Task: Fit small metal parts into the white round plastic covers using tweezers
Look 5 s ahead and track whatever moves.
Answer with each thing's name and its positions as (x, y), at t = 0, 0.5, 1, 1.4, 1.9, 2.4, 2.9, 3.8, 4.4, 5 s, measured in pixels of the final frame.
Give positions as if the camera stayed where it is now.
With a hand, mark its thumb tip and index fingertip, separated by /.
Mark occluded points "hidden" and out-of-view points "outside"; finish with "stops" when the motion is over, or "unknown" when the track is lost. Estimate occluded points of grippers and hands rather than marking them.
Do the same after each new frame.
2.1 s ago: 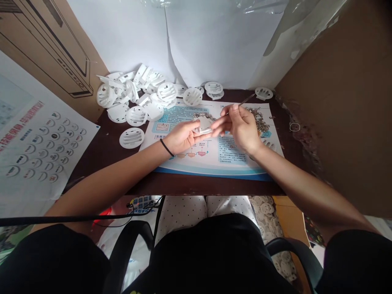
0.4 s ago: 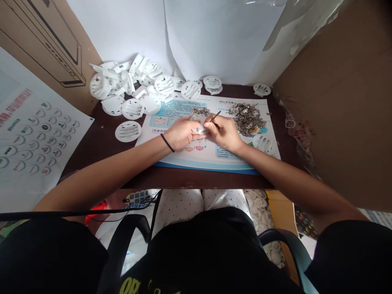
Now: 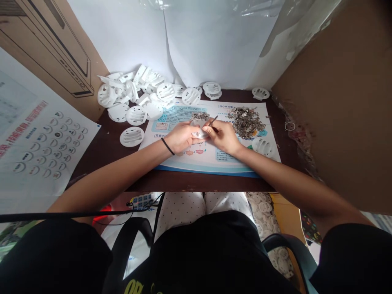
white round plastic cover: (199, 134) (201, 131) (200, 129) (200, 129) (196, 127) (196, 124) (196, 119) (198, 129) stops
metal tweezers: (211, 123) (218, 117) (212, 124) (213, 122) (210, 132) (208, 134) (237, 107) (212, 123) (210, 125) (209, 124)
left hand: (202, 130)/(203, 127) (200, 127)/(207, 127) (199, 125)/(200, 127) (198, 122)/(200, 125) (198, 122)/(194, 124) (197, 121)/(194, 124) (197, 117)/(195, 116) (198, 127)/(200, 127) (199, 129)/(196, 129) (202, 128)/(200, 129)
right hand: (201, 127)/(205, 134) (209, 119)/(207, 125) (206, 126)/(206, 130) (209, 122)/(210, 128) (202, 131)/(201, 134) (204, 131)/(204, 138) (231, 102)/(235, 115) (214, 116)/(210, 125) (209, 123)/(207, 131) (203, 125)/(204, 134)

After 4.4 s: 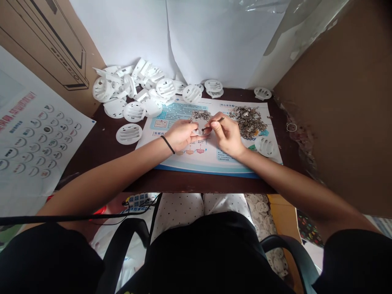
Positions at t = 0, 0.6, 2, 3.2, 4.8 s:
white round plastic cover: (200, 129) (199, 127) (211, 116) (206, 120) (307, 228)
metal tweezers: (213, 123) (211, 122) (231, 111) (221, 129) (212, 133)
left hand: (200, 127)/(198, 127) (203, 127)/(201, 127) (196, 119)/(203, 99) (202, 111)/(202, 115) (201, 109)/(203, 124)
right hand: (212, 121)/(209, 129) (206, 123)/(205, 132) (213, 111)/(218, 126) (214, 129)/(211, 125) (297, 201)/(289, 203)

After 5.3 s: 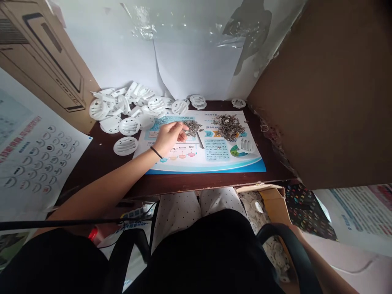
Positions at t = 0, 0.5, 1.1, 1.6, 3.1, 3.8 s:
white round plastic cover: (245, 145) (245, 145) (244, 144) (202, 137) (199, 130) (207, 135)
left hand: (183, 120)/(186, 130) (184, 121)/(186, 130) (184, 123)/(187, 132) (195, 127)/(200, 133) (190, 122)/(192, 130) (196, 138)/(195, 142)

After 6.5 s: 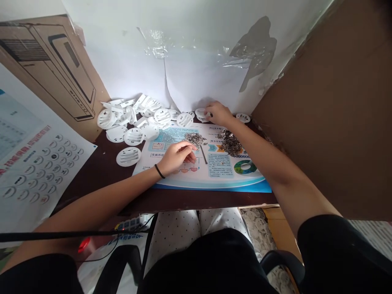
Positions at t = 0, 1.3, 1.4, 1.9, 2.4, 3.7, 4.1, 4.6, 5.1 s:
white round plastic cover: (203, 114) (186, 137) (186, 134) (199, 137) (176, 138) (178, 143) (179, 144) (180, 145) (183, 146)
left hand: (192, 149)/(196, 151) (181, 128)/(192, 129) (182, 127)/(192, 126) (190, 137)/(202, 141) (172, 128)/(185, 128) (174, 134)/(189, 134) (175, 133)/(190, 134) (176, 134)/(192, 137) (180, 134)/(196, 137)
right hand: (207, 117)/(204, 114) (197, 134)/(196, 133) (195, 136)/(197, 133) (205, 125)/(200, 129) (203, 129)/(200, 135) (197, 142)/(198, 144) (197, 134)/(201, 135) (193, 136)/(194, 134) (191, 137)/(194, 136)

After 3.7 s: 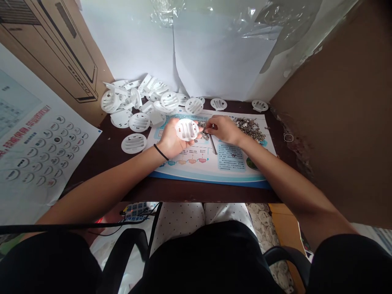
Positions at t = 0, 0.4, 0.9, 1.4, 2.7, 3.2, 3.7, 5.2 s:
white round plastic cover: (187, 130) (188, 129) (189, 131) (192, 133) (201, 137) stops
small metal part: (204, 129) (209, 123) (205, 121) (204, 124) (199, 127) stops
left hand: (181, 120)/(198, 121) (183, 119)/(200, 121) (184, 120)/(201, 124) (188, 120)/(206, 124) (189, 122)/(212, 132) (188, 121)/(209, 132) (188, 120)/(213, 137) (190, 120)/(208, 133)
right hand: (207, 131)/(207, 133) (207, 121)/(211, 122) (204, 123)/(204, 120) (201, 124)/(204, 123) (202, 127)/(199, 132) (202, 128)/(201, 131) (203, 127)/(201, 131) (204, 126)/(201, 130)

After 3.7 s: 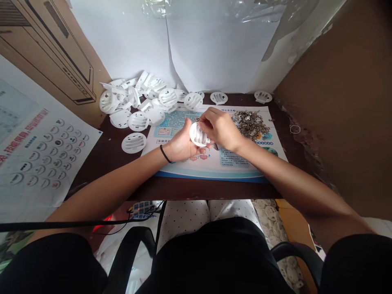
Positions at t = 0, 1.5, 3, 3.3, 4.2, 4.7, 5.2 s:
left hand: (187, 117)/(213, 132) (188, 116)/(207, 128) (186, 116)/(210, 131) (187, 115)/(211, 131) (187, 115)/(203, 129) stops

